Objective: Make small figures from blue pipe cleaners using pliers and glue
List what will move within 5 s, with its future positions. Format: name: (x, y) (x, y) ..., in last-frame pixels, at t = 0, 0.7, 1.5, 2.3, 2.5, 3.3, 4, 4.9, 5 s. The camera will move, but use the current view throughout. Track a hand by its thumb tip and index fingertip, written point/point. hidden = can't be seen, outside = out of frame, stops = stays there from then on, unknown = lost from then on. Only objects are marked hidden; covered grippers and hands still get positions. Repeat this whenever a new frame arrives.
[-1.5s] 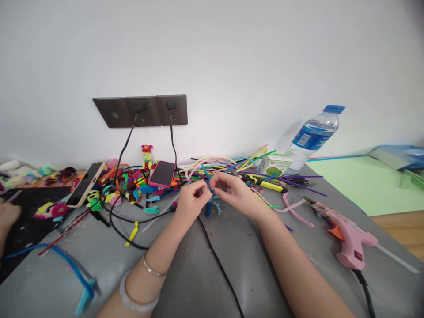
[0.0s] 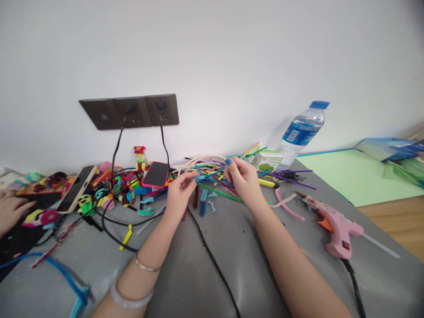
blue pipe cleaner strip: (212, 172) (211, 177) (206, 175) (210, 178) (210, 179) (213, 174) (205, 177) stops
dark red pipe cleaner: hidden hidden hidden hidden hidden (237, 180) (227, 216) stops
left hand: (197, 181)/(199, 175) (201, 186)/(207, 183) (192, 182)/(196, 173) (199, 186)/(205, 183) (200, 186)/(206, 184) (201, 184)/(206, 182) (200, 181)/(196, 173) (204, 184)/(202, 182) (204, 183)/(203, 182)
right hand: (227, 159)/(231, 177) (219, 169)/(216, 170) (220, 174)/(217, 174) (220, 179)/(220, 186) (218, 177)/(212, 175) (222, 162)/(225, 166) (209, 178)/(209, 180) (205, 183)/(208, 182) (206, 181)/(210, 182)

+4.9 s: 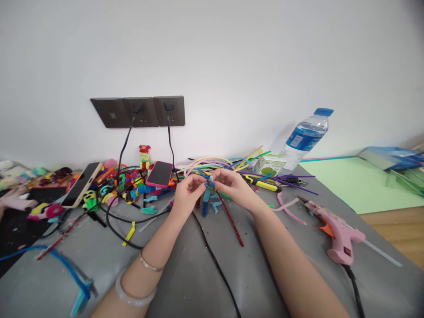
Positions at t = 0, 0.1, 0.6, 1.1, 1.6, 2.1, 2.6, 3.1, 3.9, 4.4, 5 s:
light blue folded pipe cleaner piece: (207, 195) (207, 195) (207, 195) (207, 195) (207, 195) (207, 195) (207, 195) (207, 195) (207, 195) (205, 195) (204, 182)
left hand: (208, 184)/(206, 182) (208, 184)/(206, 183) (206, 187)/(209, 186) (207, 189)/(210, 190) (207, 189)/(210, 191) (202, 185)/(204, 186) (204, 183)/(205, 186) (202, 183)/(201, 188) (207, 189)/(208, 190) (207, 198)/(207, 195) (204, 187)/(203, 178)
right hand: (210, 183)/(212, 183) (211, 181)/(214, 183) (213, 180)/(217, 181) (212, 182)/(221, 190) (218, 177)/(226, 185) (215, 173)/(224, 185) (215, 171)/(224, 183) (216, 170)/(222, 183) (214, 174)/(218, 176) (216, 173)/(220, 172) (214, 175)/(215, 174)

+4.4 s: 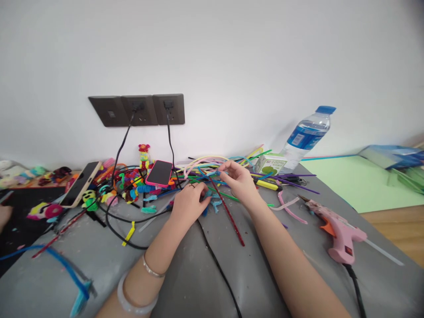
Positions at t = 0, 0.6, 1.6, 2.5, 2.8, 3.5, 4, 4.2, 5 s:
blue pipe cleaner strip: (213, 174) (214, 175) (210, 178) (211, 179) (210, 180) (211, 183) (212, 186) (212, 186) (211, 176)
light blue folded pipe cleaner piece: (205, 194) (204, 181) (205, 181) (208, 181) (205, 179) (207, 184) (208, 187) (209, 188) (202, 190)
left hand: (207, 197)/(207, 194) (204, 186)/(203, 177) (207, 183)/(205, 179) (206, 180)/(198, 183) (202, 177)/(194, 180) (204, 177)/(196, 180) stops
right hand: (216, 172)/(220, 172) (214, 174)/(215, 173) (212, 180)/(213, 179) (213, 178)/(213, 178) (212, 179)/(211, 179) (215, 182)/(213, 184) (215, 188)/(215, 189) (215, 189)/(216, 190) (216, 178)/(218, 179)

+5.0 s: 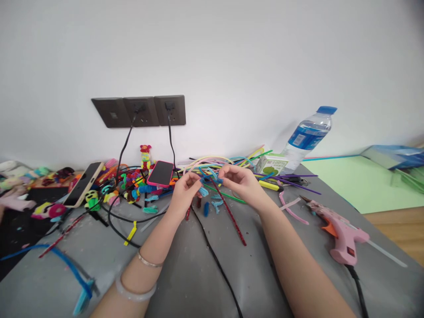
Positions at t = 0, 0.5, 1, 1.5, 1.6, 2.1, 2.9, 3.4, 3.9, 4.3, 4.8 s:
blue pipe cleaner strip: (212, 177) (207, 179) (209, 182) (215, 186) (215, 186) (217, 185) (213, 181) (214, 180) (213, 181) (217, 178) (215, 177)
light blue folded pipe cleaner piece: (203, 191) (205, 196) (206, 199) (209, 207) (208, 207) (209, 205) (208, 203) (208, 202) (209, 203) (209, 197) (206, 186)
left hand: (206, 180)/(200, 181) (211, 183)/(207, 184) (214, 186)/(209, 188) (220, 194)/(214, 197) (219, 195)/(214, 197) (218, 192)/(215, 191) (210, 190)/(209, 196) (210, 188)/(209, 193) (210, 189)/(209, 194) (213, 189)/(209, 186) (209, 188)/(205, 180)
right hand: (217, 179)/(219, 180) (213, 184)/(212, 184) (215, 182)/(214, 180) (215, 188)/(215, 190) (215, 188)/(216, 191) (216, 186)/(219, 189) (212, 182)/(212, 185) (213, 179)/(214, 183) (212, 182)/(213, 183) (216, 176)/(218, 176) (217, 176)/(215, 175)

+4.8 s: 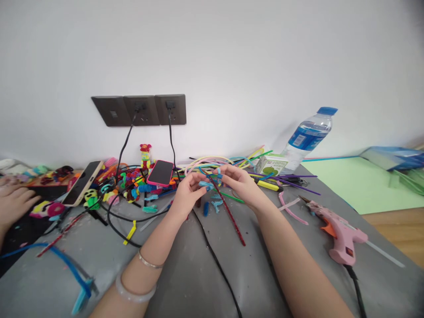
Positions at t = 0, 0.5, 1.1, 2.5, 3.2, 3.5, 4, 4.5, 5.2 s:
right hand: (217, 175)/(215, 175) (212, 183)/(216, 184) (213, 183)/(215, 185) (212, 182)/(216, 188) (211, 181)/(217, 186) (211, 182)/(216, 187) (211, 184)/(215, 187) (211, 184)/(216, 185) (212, 179)/(215, 184)

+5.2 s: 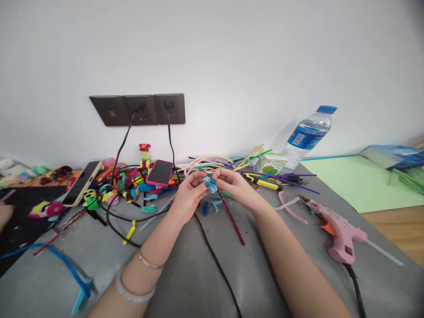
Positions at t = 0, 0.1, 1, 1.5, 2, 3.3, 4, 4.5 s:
light blue folded pipe cleaner piece: (210, 185) (209, 185) (210, 188) (207, 183) (205, 180) (206, 192) (201, 194) (200, 193)
left hand: (210, 181)/(205, 175) (210, 182)/(205, 175) (209, 181)/(205, 180) (206, 180)/(201, 176) (205, 180)/(200, 172) (211, 181)/(208, 181) (209, 181)/(201, 184) (207, 180)/(199, 183)
right hand: (211, 179)/(214, 183) (210, 180)/(213, 183) (210, 180)/(212, 184) (209, 181)/(211, 184) (213, 177)/(216, 181) (211, 182)/(210, 178) (208, 185)/(212, 185) (207, 188)/(208, 185)

